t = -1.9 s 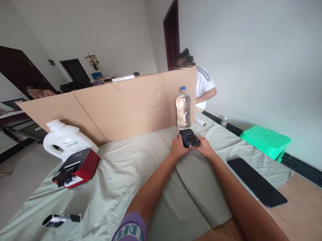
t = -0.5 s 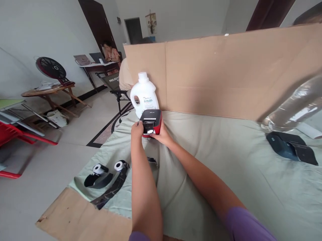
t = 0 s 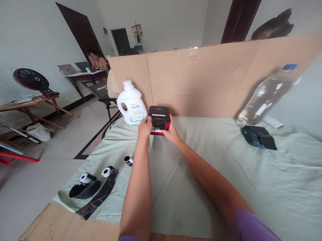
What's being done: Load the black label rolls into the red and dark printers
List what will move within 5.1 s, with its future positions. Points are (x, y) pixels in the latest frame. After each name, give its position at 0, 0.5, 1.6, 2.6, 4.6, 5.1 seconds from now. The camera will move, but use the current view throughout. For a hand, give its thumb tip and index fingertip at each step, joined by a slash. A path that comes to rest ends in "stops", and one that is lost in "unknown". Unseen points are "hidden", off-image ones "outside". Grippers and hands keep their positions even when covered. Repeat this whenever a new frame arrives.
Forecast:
red and black label printer: (159, 120) (201, 137) (199, 137) (198, 137) (194, 139) (192, 137)
black label roll with white core: hidden hidden hidden hidden (195, 134) (151, 134)
left hand: (150, 117)/(152, 116) (188, 142)/(183, 131) (188, 144)/(187, 139) (180, 140)/(183, 140) (180, 140)/(186, 137) (178, 139)/(184, 135)
right hand: (158, 127)/(170, 111) (199, 150)/(210, 129) (199, 150)/(208, 130) (199, 150)/(207, 132) (196, 131)/(195, 130) (154, 131)/(159, 132)

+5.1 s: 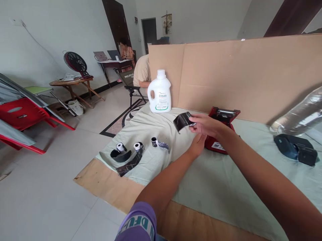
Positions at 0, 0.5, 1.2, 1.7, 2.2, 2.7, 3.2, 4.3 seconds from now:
black label roll with white core: (184, 121) (163, 118) (149, 129) (151, 132) stops
thin black patterned label roll: (158, 143) (158, 143) (158, 143) (158, 143) (160, 139) (167, 139) (220, 126) (219, 133)
left hand: (206, 132)/(211, 130) (205, 130)/(213, 132) (203, 131)/(213, 132) (208, 134)/(214, 131) (212, 137)/(215, 131) (217, 143)/(214, 131) (212, 138)/(214, 131) (219, 146)/(225, 136)
right hand: (188, 118)/(191, 121) (160, 117)/(162, 118) (153, 131)/(151, 127) (154, 125)/(154, 125) (155, 139)/(154, 136) (171, 134)/(173, 131) (229, 125)/(230, 118) (231, 130)/(223, 123)

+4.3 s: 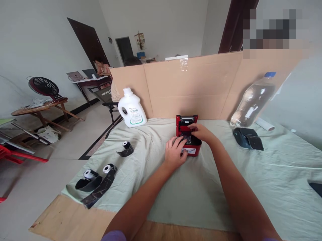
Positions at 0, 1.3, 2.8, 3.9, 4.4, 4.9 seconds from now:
red and black label printer: (189, 138) (188, 139) (187, 141) (151, 126) (138, 127) (138, 129)
left hand: (184, 150)/(187, 140) (183, 149)/(181, 137) (179, 147)/(179, 137) (140, 128)/(144, 122) (128, 130)/(131, 125) unknown
right hand: (194, 133)/(188, 128) (196, 134)/(193, 126) (196, 134)/(193, 127) (148, 136)/(154, 122) (137, 136)/(143, 122) (137, 137)/(144, 124)

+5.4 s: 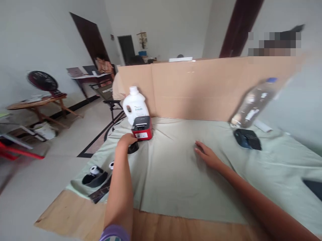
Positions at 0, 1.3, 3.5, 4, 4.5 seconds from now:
small dark label printer: (247, 139) (242, 136) (195, 153) stops
left hand: (136, 141)/(135, 141) (154, 148)/(153, 143) unknown
right hand: (196, 149)/(194, 142) (239, 142)/(260, 135) (206, 152)/(206, 149) stops

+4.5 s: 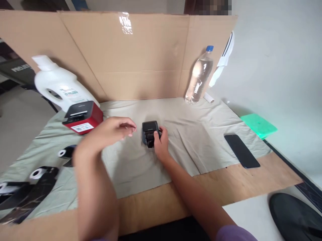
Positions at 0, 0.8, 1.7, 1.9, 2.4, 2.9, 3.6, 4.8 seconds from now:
black marbled label roll with long tail: hidden hidden hidden hidden hidden (150, 136) (150, 132) (84, 164)
right hand: (157, 131)/(159, 127) (157, 130)/(158, 126) (156, 130)/(157, 126) (156, 130)/(157, 126) (158, 130)/(158, 127) (158, 130)/(157, 127) (158, 129)/(157, 127) (162, 127)/(159, 126)

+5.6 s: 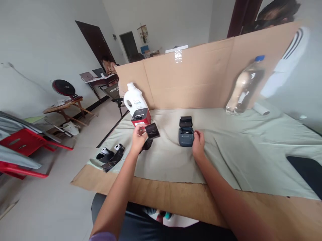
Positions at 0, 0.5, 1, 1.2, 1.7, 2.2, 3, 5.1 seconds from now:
small dark label printer: (186, 133) (186, 130) (185, 135) (185, 135) (187, 135) (186, 136) (186, 139) (239, 124)
black label roll with white core: (149, 131) (178, 142) (185, 135) (185, 136) (185, 139) (185, 139) hidden hidden
left hand: (148, 132)/(146, 127) (178, 139)/(175, 135) (187, 146)/(179, 134) (186, 145)/(179, 134) (186, 145)/(181, 134) (185, 148)/(183, 135) (184, 149)/(184, 136) (235, 131)/(232, 121)
right hand: (195, 133)/(195, 131) (180, 136)/(176, 136) (189, 130)/(184, 127) (188, 130)/(185, 129) (188, 128)/(193, 126) (189, 122)/(190, 121) (186, 132)/(186, 126) unknown

